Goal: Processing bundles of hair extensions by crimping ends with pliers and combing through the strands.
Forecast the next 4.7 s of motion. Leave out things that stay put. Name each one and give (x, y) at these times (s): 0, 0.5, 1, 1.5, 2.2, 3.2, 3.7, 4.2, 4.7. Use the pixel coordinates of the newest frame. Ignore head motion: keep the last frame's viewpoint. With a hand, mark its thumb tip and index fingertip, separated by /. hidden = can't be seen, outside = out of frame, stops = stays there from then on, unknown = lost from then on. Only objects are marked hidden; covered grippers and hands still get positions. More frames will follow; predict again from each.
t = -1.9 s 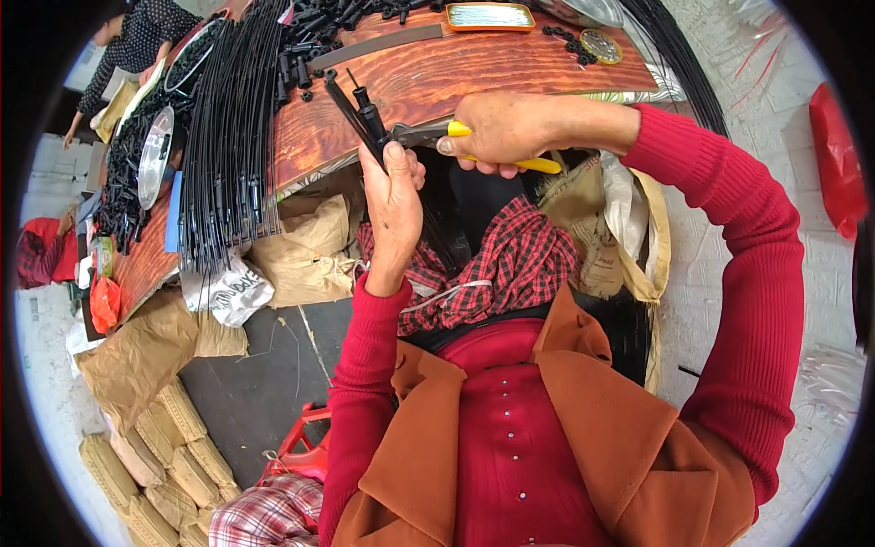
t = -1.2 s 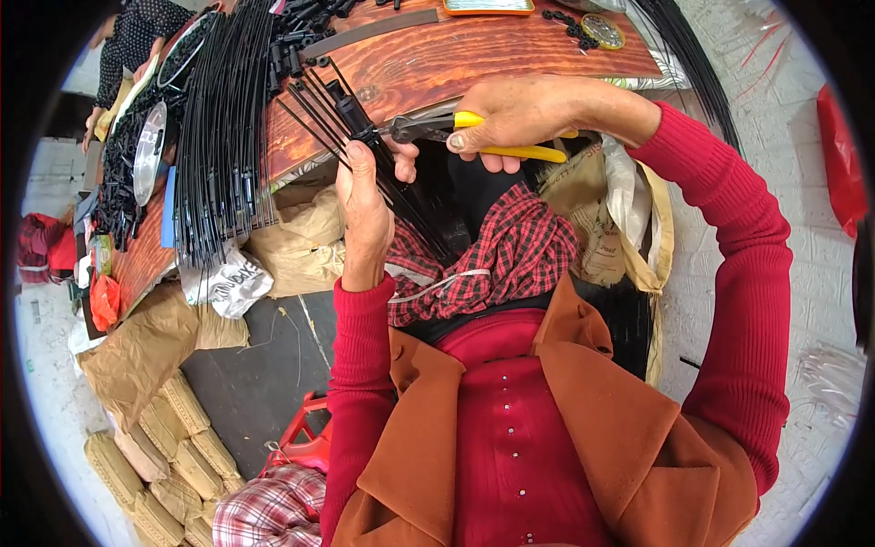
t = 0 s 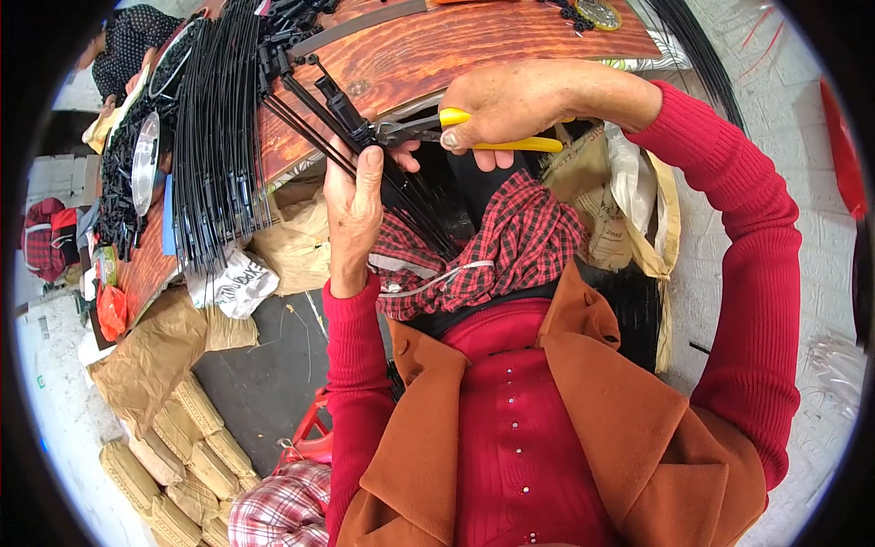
yellow-handled pliers: (457, 129) (453, 130) (449, 127) (448, 137) (458, 115) (449, 115) (445, 122) (429, 133) (447, 138)
wired bundle of thin black rods: (379, 164) (378, 164) (375, 167) (374, 173) (374, 175) (376, 169) (376, 168) (362, 176) (366, 175)
left hand: (380, 152)/(382, 131) (392, 152)/(387, 138) (390, 155)/(386, 148) (385, 160)/(384, 134) (389, 167)/(389, 150) (397, 161)/(397, 160) (397, 158)/(396, 158) (372, 162)/(378, 154) (383, 168)/(390, 160)
right hand: (462, 151)/(483, 159) (455, 151)/(475, 161) (452, 152)/(474, 147) (458, 144)/(468, 129) (457, 141)/(491, 144) (449, 145)/(472, 128) (446, 148)/(473, 135) (426, 152)/(448, 150) (428, 162)/(466, 179)

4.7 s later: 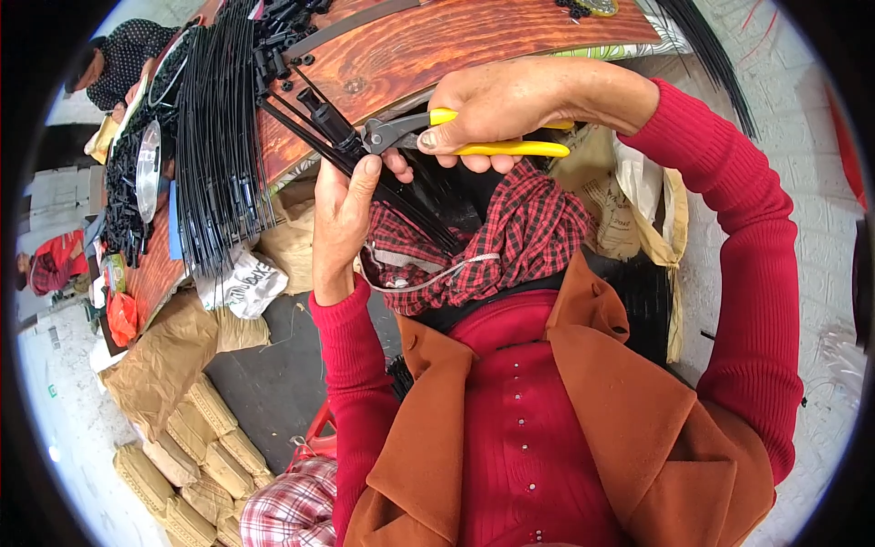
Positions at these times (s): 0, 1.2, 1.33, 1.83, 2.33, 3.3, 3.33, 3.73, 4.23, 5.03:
yellow-handled pliers: (448, 133) (425, 157) (425, 158) (427, 160) (419, 163) (422, 159) (419, 155) (434, 158) (435, 164) (463, 109)
wired bundle of thin black rods: (369, 172) (357, 184) (355, 184) (357, 185) (354, 187) (352, 192) (350, 190) (363, 183) stops
left hand: (386, 165)/(393, 156) (367, 174)/(373, 158) (366, 174)/(372, 160) (375, 173)/(380, 168) (373, 174)/(368, 160) (369, 183)/(375, 162) (369, 183)/(376, 165) (383, 174)/(382, 147) (388, 176)/(384, 160) (389, 179)/(386, 153)
right hand: (430, 157)/(470, 172) (411, 179)/(417, 193) (411, 182)/(415, 194) (419, 186)/(422, 198) (415, 188)/(425, 193) (411, 183)/(418, 198) (410, 185)/(419, 199) (431, 179)/(432, 191) (426, 184)/(440, 194) (478, 132)/(499, 111)

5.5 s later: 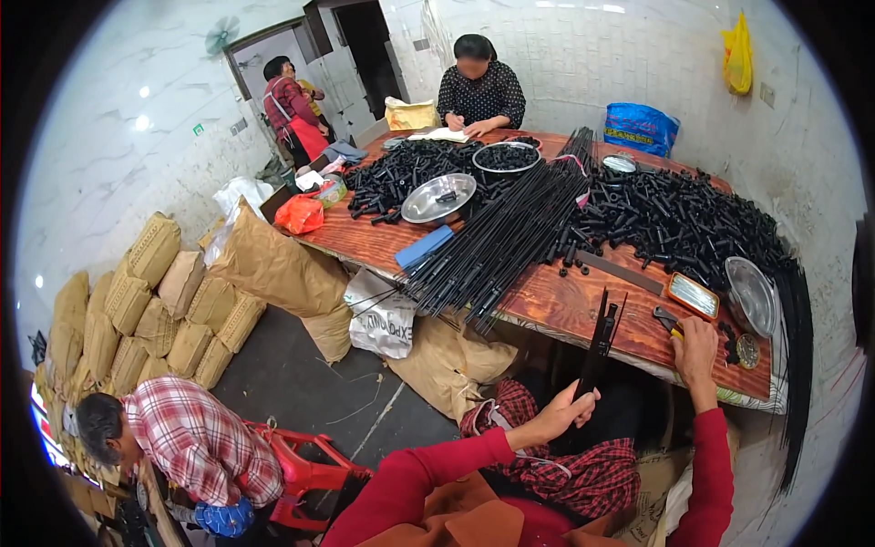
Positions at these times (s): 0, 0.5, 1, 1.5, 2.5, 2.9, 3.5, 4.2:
wired bundle of thin black rods: (585, 387) (558, 300) (563, 346) (659, 462) (594, 420) (588, 419) (595, 381) (608, 381)
left hand: (602, 406)/(607, 406) (579, 316)/(583, 320) (533, 305)/(550, 309) (621, 437)/(629, 446) (559, 463)/(572, 467) (555, 470)/(577, 491) (616, 360)/(623, 334) (624, 335)/(629, 328)
right hand: (680, 352)/(688, 336) (653, 389)/(644, 387) (587, 455)/(604, 421) (666, 451)/(650, 457) (579, 428)/(574, 455) (573, 424)/(568, 453) (560, 409)/(560, 438) (621, 378)/(606, 370)

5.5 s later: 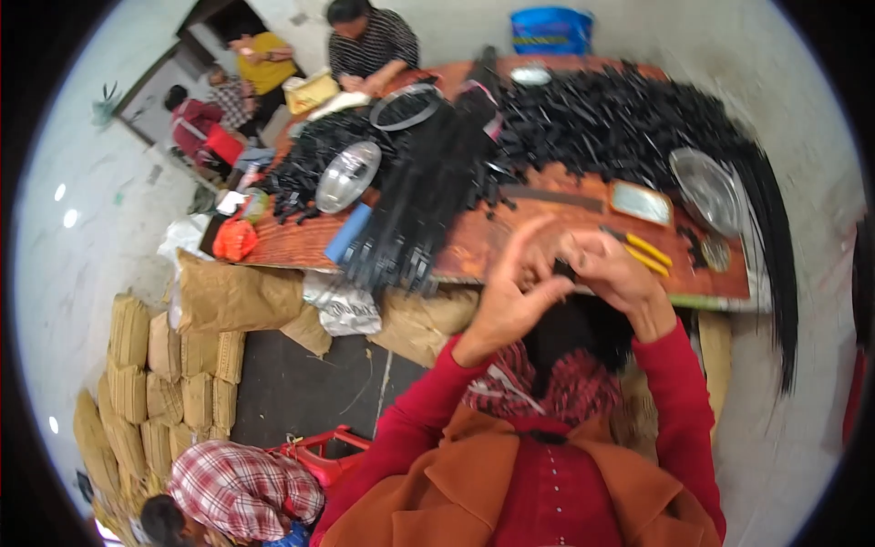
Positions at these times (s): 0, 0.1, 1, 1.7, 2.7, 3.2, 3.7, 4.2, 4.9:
wired bundle of thin black rods: (563, 272) (561, 274) (549, 335) (550, 323) (571, 319) (578, 316) (596, 325) (632, 330) (624, 318)
left hand: (575, 302)/(555, 234) (569, 297)/(545, 232) (542, 278)/(547, 264) (538, 276)/(543, 275) (578, 287)/(569, 287) (492, 241)/(497, 235) (621, 254)/(624, 249) (686, 260)/(690, 249) (605, 207)/(618, 207)
right hand: (586, 266)/(577, 273) (574, 258)/(567, 269) (577, 263)/(554, 270) (570, 281)/(559, 279) (589, 290)/(574, 283) (601, 283)/(584, 276) (596, 297)/(579, 291) (641, 309)/(625, 305) (641, 291)/(625, 288)

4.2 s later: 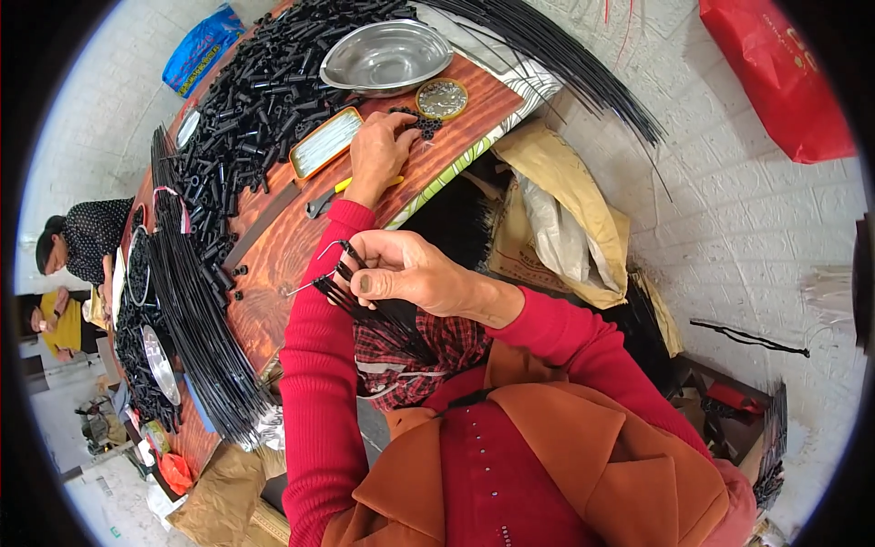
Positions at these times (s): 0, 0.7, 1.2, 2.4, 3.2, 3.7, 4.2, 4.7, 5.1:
wired bundle of thin black rods: (383, 315) (368, 309) (334, 348) (324, 353) (323, 359) (324, 363) (321, 365) (326, 371) (328, 368)
small black plastic cap: hidden (274, 213) (241, 279) (249, 309) (255, 324) (256, 322) (252, 327) (260, 332) (262, 329)
left hand: (424, 140)/(419, 127) (268, 224)/(285, 202) (234, 296)/(242, 263) (249, 329)/(246, 299) (257, 337)/(255, 316) (253, 336)/(243, 322) (247, 339)/(241, 327) (257, 345)/(252, 327) (260, 360)/(258, 319)
right hand: (363, 296)/(359, 294) (352, 274)/(345, 277) (305, 322)/(304, 313) (296, 332)/(295, 320) (298, 343)/(299, 335) (293, 352)/(300, 342) (292, 352)/(294, 345) (303, 362)/(306, 353) (301, 356)/(310, 348)

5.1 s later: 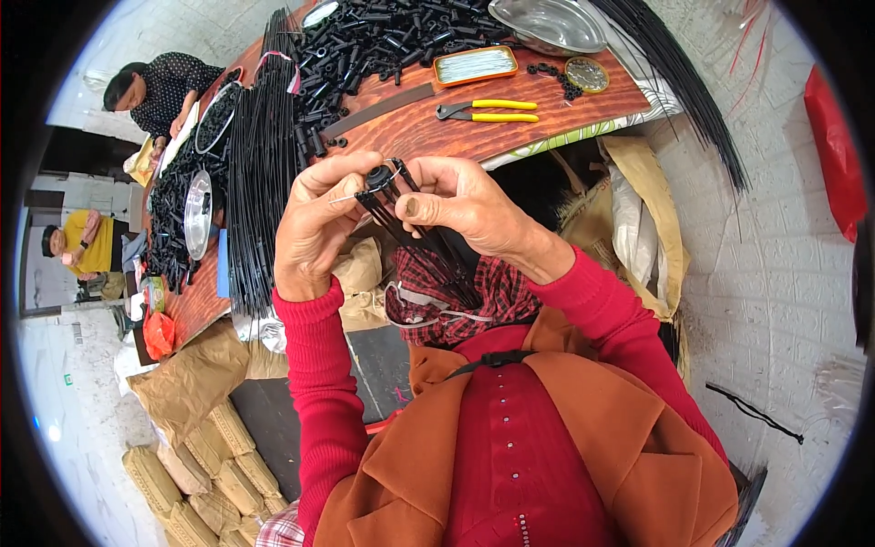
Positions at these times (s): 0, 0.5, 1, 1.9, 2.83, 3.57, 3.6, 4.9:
wired bundle of thin black rods: (429, 241) (428, 238) (421, 239) (418, 255) (415, 239) (406, 237) (405, 237) (400, 247)
small black plastic cap: (379, 176) (372, 170) (364, 169) (377, 187) (343, 162) (337, 169) (336, 169) (325, 182)
left hand: (362, 204)/(377, 167) (381, 215)/(371, 161) (372, 205)/(363, 161) (387, 232)/(380, 182) (364, 184)/(352, 157) (353, 194)/(343, 163) (352, 195)/(344, 163) (354, 197)/(325, 156)
right hand: (413, 214)/(415, 218) (405, 207)/(406, 213) (400, 204)/(401, 208) (419, 209)/(398, 214) (382, 204)/(387, 194) (376, 206)/(393, 210) (375, 207)/(394, 210) (390, 183)/(353, 171)

